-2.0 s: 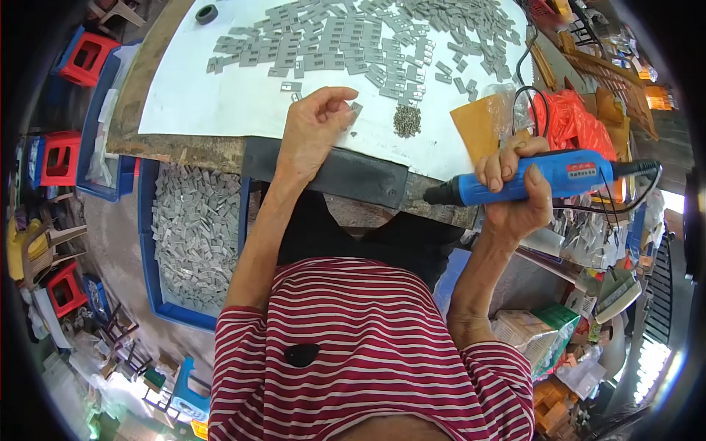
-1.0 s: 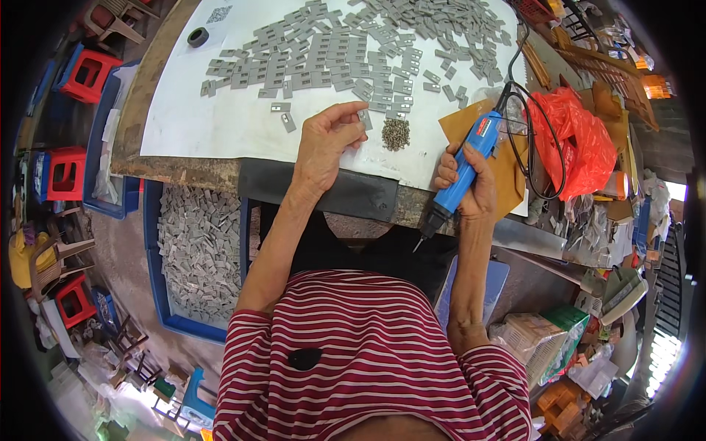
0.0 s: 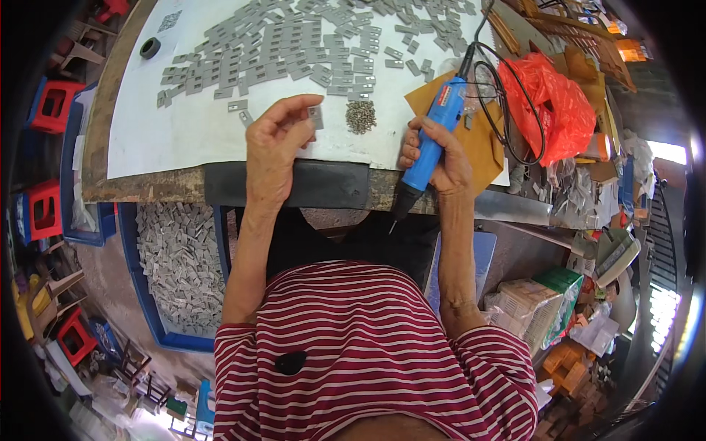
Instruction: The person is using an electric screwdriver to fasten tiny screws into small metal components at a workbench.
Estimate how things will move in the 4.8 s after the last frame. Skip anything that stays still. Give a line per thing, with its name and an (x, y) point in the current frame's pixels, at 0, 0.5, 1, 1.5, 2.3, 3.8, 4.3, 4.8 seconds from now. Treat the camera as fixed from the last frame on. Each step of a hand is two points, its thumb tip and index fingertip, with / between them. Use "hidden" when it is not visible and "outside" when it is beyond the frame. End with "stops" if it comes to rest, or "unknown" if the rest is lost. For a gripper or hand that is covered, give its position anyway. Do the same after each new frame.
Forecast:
blue electric screwdriver: (434, 137) (440, 138) (477, 143) (470, 126) (455, 117) (449, 121) stops
small grey rectangular component: (317, 117) (285, 124) (289, 134) (293, 137) (294, 136) (287, 136) (310, 126) (347, 123)
left hand: (313, 125)/(319, 102) (278, 125)/(280, 104) (281, 130)/(287, 115) (286, 131)/(291, 117) (286, 133)/(293, 119) (279, 135)/(285, 123) (312, 130)/(319, 111) (347, 130)/(350, 118)
right hand: (430, 124)/(414, 124) (435, 125)/(419, 125) (469, 134)/(458, 126) (452, 119)/(461, 119) (441, 108)/(474, 95) (515, 165)/(525, 158) (525, 166)/(534, 160) (500, 183)/(499, 161)

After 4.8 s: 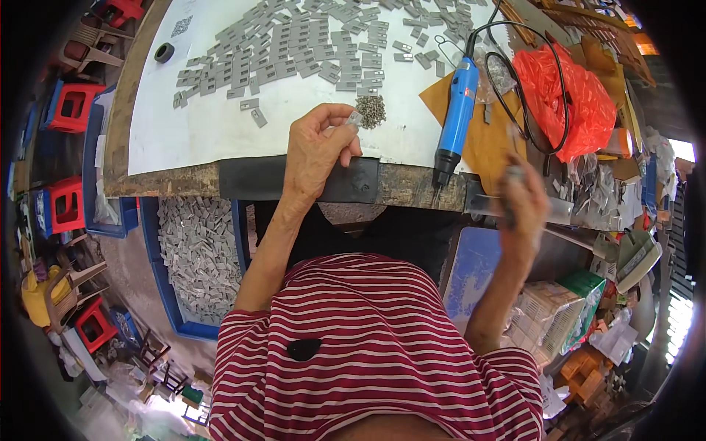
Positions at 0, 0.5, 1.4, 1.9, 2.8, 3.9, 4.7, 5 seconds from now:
hand screwdriver with grey wrapped handle: (512, 185) (395, 168) (395, 178) (396, 179) (395, 180) (392, 180) (394, 163) (394, 150)
right hand: (511, 177)/(511, 155) (389, 169)/(384, 149) (392, 164)/(378, 151) (394, 165)/(378, 152) (398, 163)/(373, 156) (399, 162)/(373, 156) (388, 170)/(387, 148) (389, 150)/(388, 132)

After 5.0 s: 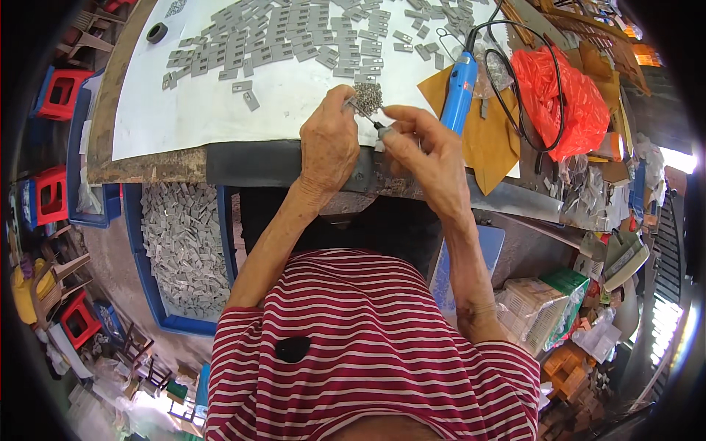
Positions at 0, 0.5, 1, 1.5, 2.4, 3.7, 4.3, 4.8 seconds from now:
small grey rectangular component: (347, 101) (354, 103) (347, 101) (336, 99) stops
hand screwdriver with grey wrapped handle: (392, 139) (404, 146) (402, 113) (408, 77) (381, 70) (385, 72) stops
left hand: (350, 109)/(353, 94) (350, 109)/(352, 94) (347, 108)/(347, 93) (339, 105)/(337, 92) stops
right hand: (387, 139)/(386, 120) (408, 131)/(394, 136) (393, 132)/(386, 95) (380, 79)/(409, 67) (379, 83)/(370, 55) (379, 79)/(373, 49) (377, 82)/(378, 51) (377, 90)/(364, 53)

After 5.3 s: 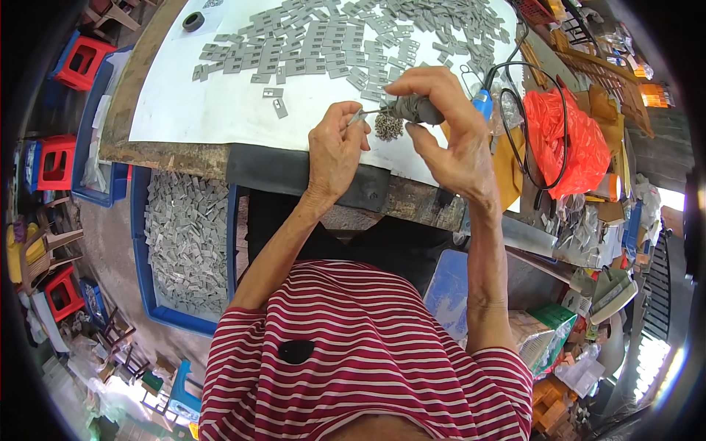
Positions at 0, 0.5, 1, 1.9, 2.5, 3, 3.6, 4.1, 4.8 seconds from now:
small grey rectangular component: (354, 118) (358, 118) (357, 111) (348, 114) (352, 137) (400, 218) (367, 217) (340, 217) hidden
hand screwdriver with grey wrapped handle: (414, 108) (434, 139) (429, 156) (433, 168) (432, 169) (455, 164) (435, 165) (411, 160) (413, 163)
left hand: (359, 123)/(360, 112) (360, 123)/(362, 110) (359, 114)/(361, 104) (352, 122)/(351, 109) (355, 142)/(354, 135) (394, 218)/(400, 213) (344, 228)/(351, 226) (339, 222)/(350, 209) (316, 128)/(307, 123)
right hand: (402, 132)/(393, 90) (429, 154)/(431, 125) (420, 168)/(430, 144) (424, 178)/(436, 157) (424, 174)/(437, 155) (448, 169)/(461, 150) (429, 171)/(444, 152) (403, 165)/(416, 147) (407, 166)/(420, 151)

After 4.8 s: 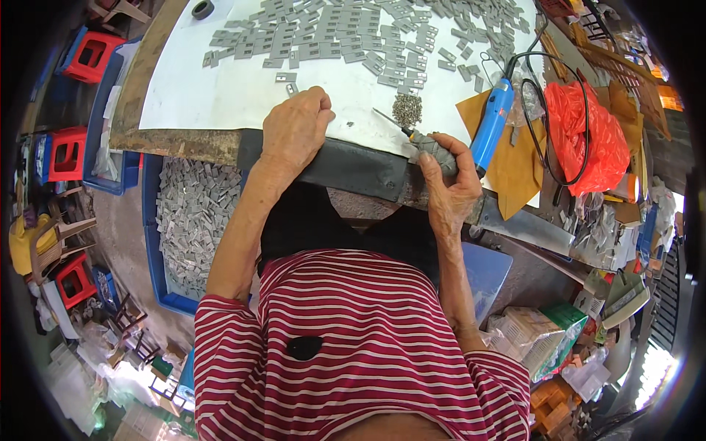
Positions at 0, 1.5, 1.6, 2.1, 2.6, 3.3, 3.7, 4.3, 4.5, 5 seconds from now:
small grey rectangular component: hidden hidden hidden hidden hidden (356, 129) (370, 140) (379, 141) (386, 131) (384, 129)
hand screwdriver with grey wrapped handle: (431, 151) (436, 163) (436, 164) (458, 166) (444, 145) (441, 146) (447, 124) stops
left hand: (330, 113)/(322, 108) (373, 125)/(375, 115) (373, 122)/(376, 118) (379, 120)/(374, 121) (372, 120)/(372, 111) (356, 87)/(378, 102) (370, 90)/(391, 111) (389, 90)/(397, 115) (381, 110)/(392, 117) (372, 122)/(377, 111)
right hand: (426, 155)/(439, 139) (427, 179)/(443, 157) (427, 179)/(443, 157) (443, 175)/(464, 161) (440, 160)/(450, 139) (430, 159)/(439, 132) (383, 141)/(383, 131) (388, 137)/(386, 136) (397, 128)/(394, 130) (396, 129)/(394, 125)

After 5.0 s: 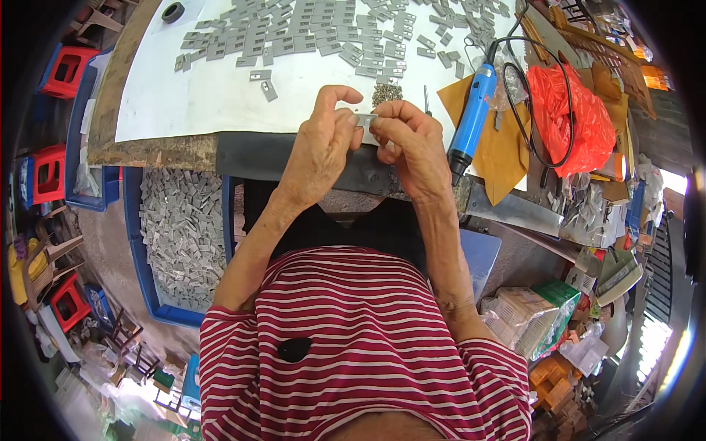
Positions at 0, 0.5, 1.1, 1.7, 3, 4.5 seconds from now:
small grey rectangular component: (365, 121) (364, 125) (360, 129) (357, 127) (329, 125) (335, 123)
left hand: (352, 115)/(356, 103) (357, 126)/(357, 102) (348, 125)/(353, 106) (345, 124)/(351, 108) (327, 124)/(330, 121) (334, 126)/(338, 119)
right hand: (377, 120)/(375, 117) (373, 125)/(374, 120) (370, 128)/(374, 126) (367, 129)/(369, 125) (508, 121)/(508, 116) (500, 117)/(502, 112)

